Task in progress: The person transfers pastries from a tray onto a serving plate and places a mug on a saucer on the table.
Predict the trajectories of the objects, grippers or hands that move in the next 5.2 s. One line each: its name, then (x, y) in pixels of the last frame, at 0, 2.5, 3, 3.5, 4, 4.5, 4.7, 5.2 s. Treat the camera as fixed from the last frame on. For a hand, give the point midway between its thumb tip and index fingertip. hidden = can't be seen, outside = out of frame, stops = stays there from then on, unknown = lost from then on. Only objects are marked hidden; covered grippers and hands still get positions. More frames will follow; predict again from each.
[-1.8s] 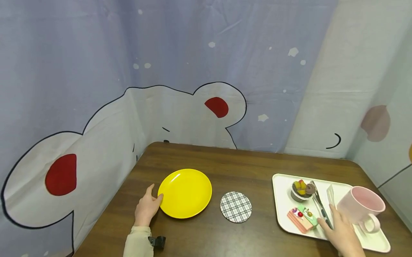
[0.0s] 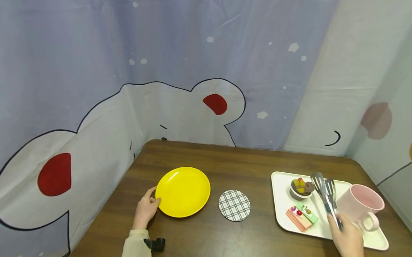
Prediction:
metal tongs: (329, 201) (328, 241) (322, 240) (322, 237) (317, 228) (315, 234) (311, 230) (281, 220)
pink cake slice: (299, 218) (299, 218) (299, 218) (298, 218) (293, 210) (292, 214) (288, 212) (262, 203)
right hand: (329, 214) (337, 250) (330, 252) (327, 249) (327, 240) (322, 243) (319, 239) (291, 228)

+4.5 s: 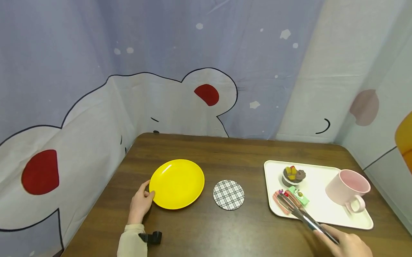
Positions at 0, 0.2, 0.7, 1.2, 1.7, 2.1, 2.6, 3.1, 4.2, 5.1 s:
metal tongs: (306, 218) (302, 214) (273, 205) (253, 185) (231, 180) (203, 187) (188, 188) (191, 191) (209, 184) (244, 182)
pink cake slice: (285, 201) (280, 198) (255, 191) (235, 177) (213, 173) (186, 183) (173, 187) (175, 189) stops
right hand: (312, 226) (310, 222) (283, 214) (263, 192) (241, 185) (215, 191) (199, 192) (201, 194) (219, 189) (251, 191)

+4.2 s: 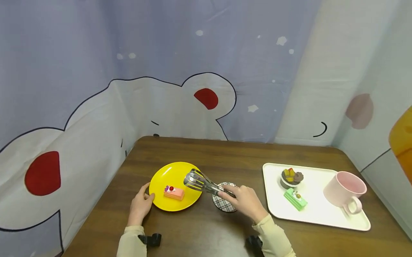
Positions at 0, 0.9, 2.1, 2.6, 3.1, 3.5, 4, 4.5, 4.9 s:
metal tongs: (209, 186) (243, 184) (313, 208) (318, 219) (317, 220) (318, 220) (312, 213) (298, 203) (283, 197)
green cake slice: (295, 199) (295, 199) (295, 199) (295, 199) (295, 198) (295, 197) (289, 188) (273, 180) (257, 175)
right hand: (218, 191) (250, 192) (319, 220) (323, 229) (322, 229) (325, 227) (320, 223) (303, 212) (288, 206)

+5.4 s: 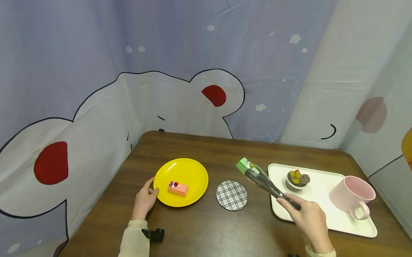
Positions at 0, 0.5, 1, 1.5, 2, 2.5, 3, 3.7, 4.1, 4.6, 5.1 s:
metal tongs: (272, 188) (250, 184) (238, 182) (223, 180) (214, 185) (212, 186) (214, 188) (226, 182) (240, 179) (258, 177) (278, 176)
green cake slice: (247, 168) (225, 168) (214, 167) (202, 169) (195, 176) (193, 180) (191, 183) stops
right hand: (277, 196) (257, 191) (246, 187) (230, 185) (221, 190) (220, 192) (220, 193) (234, 187) (247, 184) (264, 182) (284, 182)

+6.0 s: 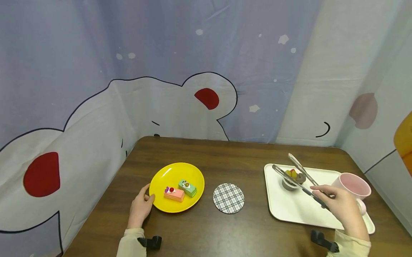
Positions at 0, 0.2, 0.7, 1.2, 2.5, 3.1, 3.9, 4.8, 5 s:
metal tongs: (303, 182) (309, 185) (315, 191) (315, 194) (305, 189) (304, 186) (273, 173) (228, 176) (218, 175)
fruit-topped chocolate cupcake: (294, 179) (294, 179) (294, 179) (294, 179) (288, 175) (288, 172) (259, 159) (212, 165) (203, 167)
right hand: (308, 189) (312, 191) (318, 194) (315, 197) (306, 188) (304, 188) (275, 177) (231, 180) (222, 179)

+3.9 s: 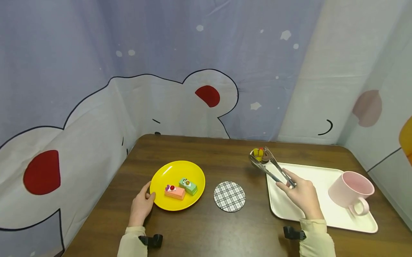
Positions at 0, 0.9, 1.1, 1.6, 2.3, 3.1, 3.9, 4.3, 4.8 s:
metal tongs: (275, 171) (229, 174) (219, 173) (207, 175) (201, 181) stops
fruit-topped chocolate cupcake: (260, 157) (213, 163) (204, 165) (194, 167) (187, 172) stops
right hand: (276, 175) (232, 178) (223, 178) (211, 177) (204, 182) (204, 186) (202, 184) stops

